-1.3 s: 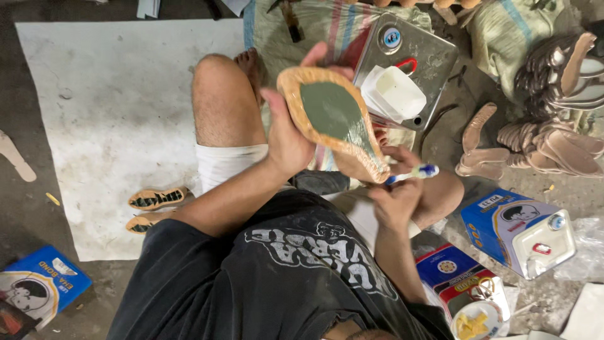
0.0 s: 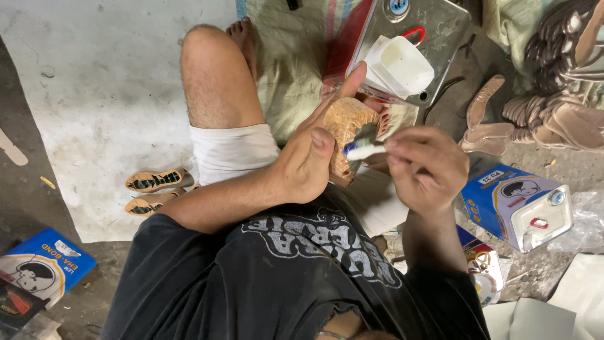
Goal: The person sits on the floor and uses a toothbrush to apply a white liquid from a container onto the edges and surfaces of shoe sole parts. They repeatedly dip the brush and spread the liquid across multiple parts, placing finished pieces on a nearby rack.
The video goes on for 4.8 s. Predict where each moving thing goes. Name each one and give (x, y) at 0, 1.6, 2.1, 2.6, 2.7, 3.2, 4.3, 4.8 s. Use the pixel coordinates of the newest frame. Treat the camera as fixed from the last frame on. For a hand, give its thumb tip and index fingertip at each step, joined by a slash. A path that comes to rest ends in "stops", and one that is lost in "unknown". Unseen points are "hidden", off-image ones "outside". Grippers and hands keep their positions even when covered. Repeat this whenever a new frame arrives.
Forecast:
white and blue toothbrush: (376, 148) hidden hidden (374, 89) (379, 80) (438, 41) (420, 91) (409, 99)
cork wedge sole with green base: hidden hidden hidden hidden (144, 185) (84, 133) (369, 99) (372, 106)
left hand: (324, 136)/(352, 72) (338, 16)/outside (202, 11)/outside (151, 165)/(142, 179) (153, 168)/(146, 181) (69, 138)/(85, 113) (361, 119)/(360, 116) (359, 121)/(368, 118)

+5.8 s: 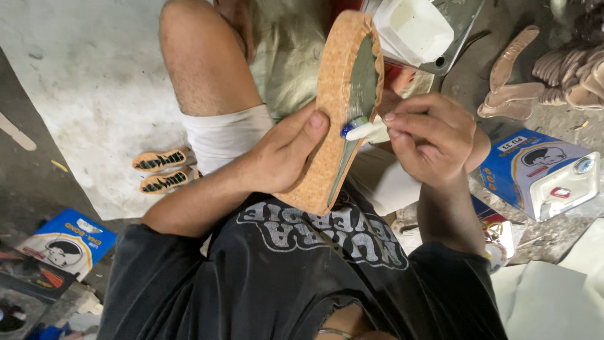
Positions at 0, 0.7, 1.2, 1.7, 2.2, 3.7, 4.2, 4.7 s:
white and blue toothbrush: (374, 127) (453, 33) (438, 90) (397, 97) (372, 136) (431, 116) (382, 116) (379, 108)
cork wedge sole with green base: (342, 113) (305, 90) (301, 78) (353, 92) (335, 86) (280, 49) (306, 88) (313, 94)
left hand: (321, 118)/(352, 106) (296, 78)/(314, 75) (292, 79)/(296, 58) (328, 118)/(342, 79) (315, 105)/(323, 59) (251, 64)/(273, 6) (295, 124)/(299, 33) (295, 116)/(305, 36)
right hand: (392, 123)/(394, 118) (455, 40)/(453, 28) (449, 90)/(444, 83) (399, 110)/(403, 100) (383, 137)/(383, 131) (412, 139)/(433, 111) (386, 125)/(394, 112) (390, 120)/(400, 109)

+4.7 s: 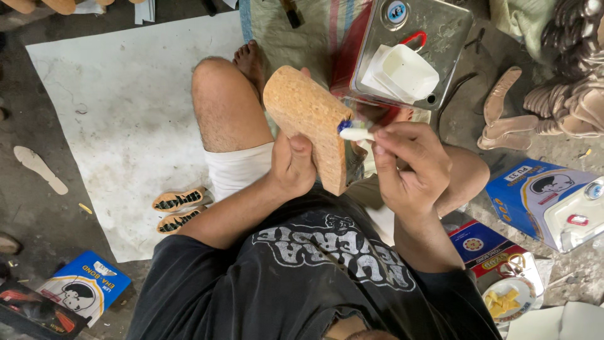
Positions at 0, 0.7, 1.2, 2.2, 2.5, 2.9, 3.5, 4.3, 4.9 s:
white and blue toothbrush: (366, 135) (365, 122) (355, 157) (426, 114) (365, 144) (348, 146) (350, 141) (451, 148) (438, 142)
cork wedge sole with green base: (311, 127) (317, 126) (310, 117) (309, 119) (327, 116) (323, 117) (323, 125) (332, 163) (348, 116)
left hand: (297, 145)/(302, 84) (293, 127)/(334, 117) (273, 108)/(323, 104) (289, 105)/(318, 104) (313, 124)/(321, 83) (308, 121)/(309, 82) (305, 115)/(317, 83) (316, 121)/(353, 158) (328, 148)/(303, 74)
right hand: (377, 144)/(382, 134) (381, 128)/(383, 117) (368, 156)/(371, 147) (436, 115)/(431, 109) (374, 146)/(373, 132) (361, 151)/(358, 143) (363, 151)/(358, 143) (403, 166)/(410, 116) (405, 152)/(418, 124)

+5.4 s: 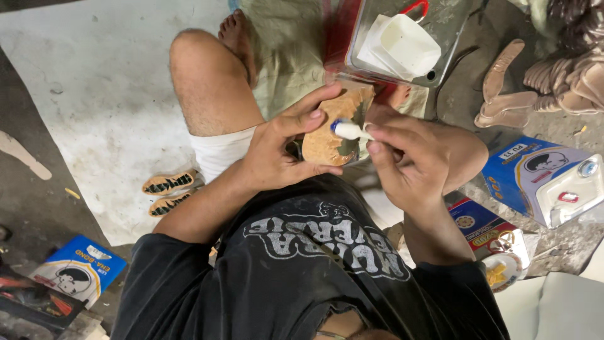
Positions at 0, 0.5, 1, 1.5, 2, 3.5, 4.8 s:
white and blue toothbrush: (361, 133) (366, 141) (369, 147) (487, 178) (573, 110) (476, 80) (499, 72)
cork wedge sole with green base: (338, 127) (342, 138) (344, 147) (329, 104) outside hidden hidden
cork wedge sole with green base: (170, 182) (170, 182) (170, 182) (170, 182) (170, 182) (170, 182) (76, 89)
left hand: (335, 175)/(323, 117) (333, 184)/(331, 111) (332, 188)/(337, 109) (265, 98)/(289, 30) (326, 29)/outside (156, 161)/(167, 165) (50, 112)/(109, 72)
right hand: (373, 139)/(376, 128) (383, 136)/(387, 129) (386, 142)/(388, 133) (431, 162)/(431, 130) (498, 64)/(519, 64) (429, 65)/(454, 50) (501, 85)/(519, 70)

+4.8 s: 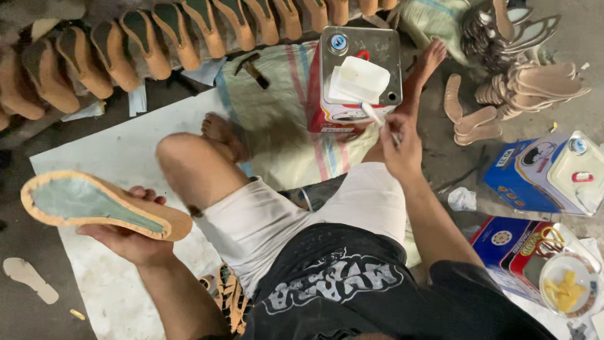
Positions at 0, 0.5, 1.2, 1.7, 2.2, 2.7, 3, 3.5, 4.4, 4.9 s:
white and blue toothbrush: (379, 121) (363, 127) (337, 137) (308, 150) (303, 157) (306, 160) (306, 177) (338, 143) (340, 139) (310, 158)
cork wedge sole with green base: (104, 206) (274, 185) (284, 166) (287, 166) (289, 173) (287, 168) (281, 164) (268, 167) (264, 151) (280, 160)
left hand: (82, 230)/(124, 193) (254, 179)/(282, 181) (276, 179)/(289, 176) (285, 179)/(293, 176) (281, 181)/(293, 183) (275, 174)/(290, 170) (269, 172)/(288, 173) (249, 164)/(274, 158) (258, 168)/(265, 154) (274, 180)/(279, 163)
right hand: (384, 127)/(389, 116) (366, 79)/(358, 75) (348, 144)/(346, 135) (317, 154)/(314, 146) (315, 154)/(311, 148) (316, 151)/(312, 146) (314, 166)/(311, 164) (340, 144)/(339, 136) (351, 141)/(346, 134) (318, 157)/(315, 153)

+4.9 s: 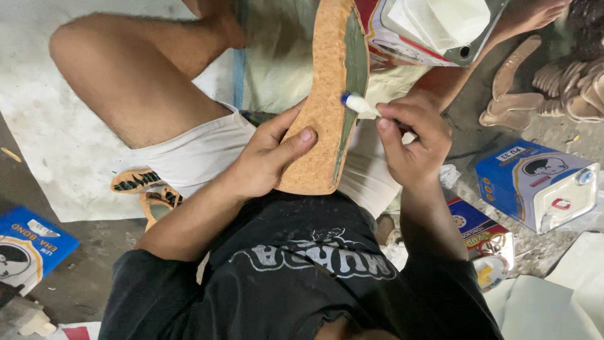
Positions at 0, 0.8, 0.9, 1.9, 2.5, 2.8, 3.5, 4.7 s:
white and blue toothbrush: (372, 111) (396, 169) (492, 97) (372, 130) (370, 137) (393, 111) (358, 93) hidden
cork wedge sole with green base: (330, 99) (324, 93) (331, 112) (337, 95) (329, 118) (314, 108) (306, 101) (284, 97)
left hand: (311, 133)/(325, 96) (295, 109)/(325, 86) (290, 124)/(334, 108) (319, 161)/(303, 103) (315, 162)/(311, 103) (283, 90)/(292, 43) (252, 46)/(320, 44) (264, 65)/(309, 65)
right hand: (383, 116)/(384, 109) (401, 146)/(398, 130) (430, 107)/(434, 76) (384, 132)/(386, 124) (383, 133)/(387, 125) (405, 118)/(408, 105) (377, 97)/(376, 86) (502, 1)/outside

